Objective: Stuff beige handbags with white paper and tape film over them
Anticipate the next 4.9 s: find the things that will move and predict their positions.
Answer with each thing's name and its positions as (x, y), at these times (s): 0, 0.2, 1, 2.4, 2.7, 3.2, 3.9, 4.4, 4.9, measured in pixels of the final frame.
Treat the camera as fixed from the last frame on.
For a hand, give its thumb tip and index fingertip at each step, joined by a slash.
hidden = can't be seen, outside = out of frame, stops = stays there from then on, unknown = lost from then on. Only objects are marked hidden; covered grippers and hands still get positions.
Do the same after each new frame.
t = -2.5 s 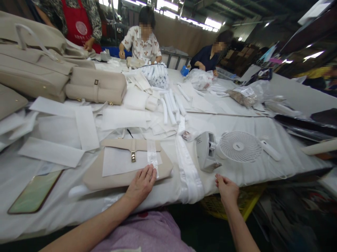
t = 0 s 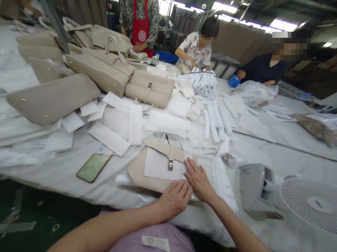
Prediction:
beige handbag with gold clasp: (165, 170) (164, 169) (166, 174) (167, 165) (166, 165) (163, 166) (170, 171) (172, 179) (173, 179)
clear plastic film strip: (143, 201) (143, 201) (143, 201) (153, 132) (157, 135) (166, 133) (158, 164) (156, 166) (155, 162)
left hand: (187, 195)/(191, 186) (187, 195)/(188, 188) (142, 184)/(141, 154) (153, 155)/(155, 145) (153, 155)/(155, 145) (155, 182)/(157, 153) (149, 172)/(152, 166) (150, 193)/(157, 165) (146, 194)/(159, 174)
right hand: (187, 171)/(184, 160) (186, 175)/(186, 161) (189, 175)/(202, 164) (156, 131)/(158, 133) (162, 125)/(163, 130) (167, 134)/(167, 134) (167, 184)/(153, 171) (162, 188)/(152, 177) (158, 189)/(149, 182)

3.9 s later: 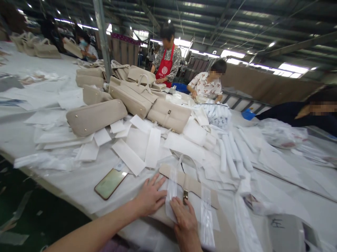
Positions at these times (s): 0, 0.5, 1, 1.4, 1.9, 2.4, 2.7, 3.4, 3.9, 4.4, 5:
beige handbag with gold clasp: (187, 204) (189, 215) (189, 215) (189, 210) (189, 216) (189, 218) (188, 216) (187, 205) stops
clear plastic film strip: (172, 193) (168, 194) (167, 190) (165, 181) (165, 181) (166, 182) (167, 181) (164, 178) (164, 177) (165, 175) (163, 179)
left hand: (164, 200)/(166, 195) (165, 227)/(175, 195) (160, 227)/(174, 205) (159, 224)/(172, 206) (161, 224)/(173, 210) (156, 219)/(168, 216) (154, 218)/(168, 217) (153, 208)/(165, 210) (152, 210)/(165, 212) (157, 214)/(167, 211) (154, 211)/(165, 211)
right hand: (183, 220)/(170, 201) (178, 225)/(168, 208) (173, 225)/(165, 213) (166, 227)/(162, 218) (171, 224)/(166, 229) (163, 235)/(161, 227) (168, 226)/(169, 216) (166, 221)/(163, 215) (164, 220)/(165, 210) (161, 215)/(167, 197) outside/(152, 239)

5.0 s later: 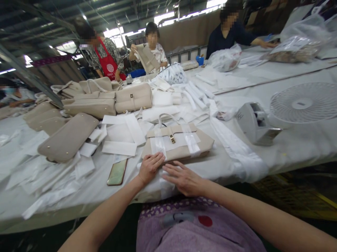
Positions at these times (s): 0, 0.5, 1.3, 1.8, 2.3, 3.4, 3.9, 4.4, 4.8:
beige handbag with gold clasp: (177, 144) (177, 144) (181, 152) stops
clear plastic film strip: (160, 146) (160, 149) (164, 169) (161, 159) (162, 156) (162, 150) (161, 148) stops
left hand: (159, 163)/(165, 158) (159, 162)/(165, 157) (163, 172)/(169, 166) (167, 177)/(166, 177) (164, 167)/(168, 166) (160, 158)/(162, 151) (176, 171)/(167, 156) (170, 165)/(168, 157) (171, 166)/(166, 157)
right hand: (177, 182)/(162, 176) (164, 182)/(158, 182) (170, 195)/(165, 200) (161, 164)/(163, 172) (166, 171)/(161, 152) (163, 148)/(163, 152) (162, 147)/(164, 152) (164, 144)/(162, 145) (163, 159)/(157, 156)

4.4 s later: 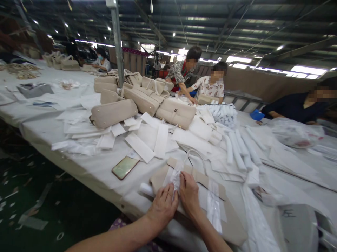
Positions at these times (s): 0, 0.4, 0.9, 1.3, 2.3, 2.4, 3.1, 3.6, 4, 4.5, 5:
beige handbag with gold clasp: (196, 199) (195, 199) (188, 197) (187, 197) (187, 197) (188, 198) (192, 199) (190, 197) stops
clear plastic film strip: (176, 177) (176, 176) (177, 182) (177, 181) (177, 182) (178, 182) (176, 178) (174, 180) (175, 177) (175, 177) (175, 185)
piece of clear tape: hidden hidden hidden hidden outside outside (200, 205) (174, 177) (177, 171) hidden hidden
left hand: (175, 201)/(177, 192) (174, 202)/(176, 189) (172, 208)/(176, 194) (171, 208)/(175, 194) (169, 207)/(175, 194) (169, 207)/(175, 194) (172, 201)/(176, 190) (172, 200)/(176, 188) (173, 200)/(176, 188) (174, 204)/(177, 189) (154, 197)/(162, 174)
right hand: (183, 177)/(179, 175) (174, 191)/(168, 183) (243, 207)/(237, 203) outside outside outside (202, 199)/(203, 206) (173, 171)/(177, 173) (177, 169)/(180, 159) (171, 178)/(172, 166) (186, 180)/(188, 167)

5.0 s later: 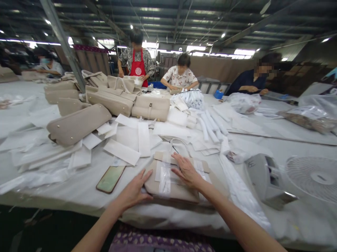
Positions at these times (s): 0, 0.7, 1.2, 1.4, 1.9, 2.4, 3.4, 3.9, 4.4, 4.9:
beige handbag with gold clasp: (179, 181) (184, 185) (183, 184) (183, 189) (183, 191) (185, 192) (190, 194) (183, 191) stops
clear plastic film strip: (165, 176) (166, 185) (166, 182) (166, 185) (166, 190) (167, 194) (170, 203) (167, 202) (166, 194) (166, 192)
folded white paper pad: (122, 152) (122, 152) (124, 151) (124, 151) (170, 162) (177, 180) (182, 177) (186, 180) (188, 178) (184, 177)
left hand: (149, 195)/(152, 170) (153, 203)/(154, 179) (133, 159)/(135, 148) (134, 155)/(135, 150) (172, 155)/(169, 155) (187, 175)/(184, 174) (200, 180)/(198, 177) (200, 173)/(201, 171) (183, 161)/(185, 155) (157, 168)/(159, 166)

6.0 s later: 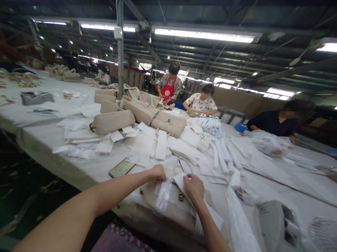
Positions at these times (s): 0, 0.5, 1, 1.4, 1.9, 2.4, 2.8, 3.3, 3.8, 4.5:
folded white paper pad: (197, 200) (197, 201) (197, 202) (195, 201) (192, 197) (186, 193) (183, 192) (178, 193) stops
left hand: (168, 179)/(165, 179) (171, 173)/(169, 175) (171, 178)/(167, 180) (171, 178)/(164, 179) (168, 176)/(168, 182) (158, 180)/(155, 183) (157, 178)/(157, 181) (158, 176)/(157, 179) (159, 180)/(157, 181) (162, 177)/(160, 181)
right hand: (187, 177)/(187, 177) (186, 176)/(186, 177) (184, 177)/(186, 177) (181, 178)/(180, 178) (175, 177)/(173, 180) (176, 178)/(177, 182) (172, 178)/(173, 182) (176, 177)/(173, 180) (206, 195)/(203, 190) (209, 199)/(206, 202)

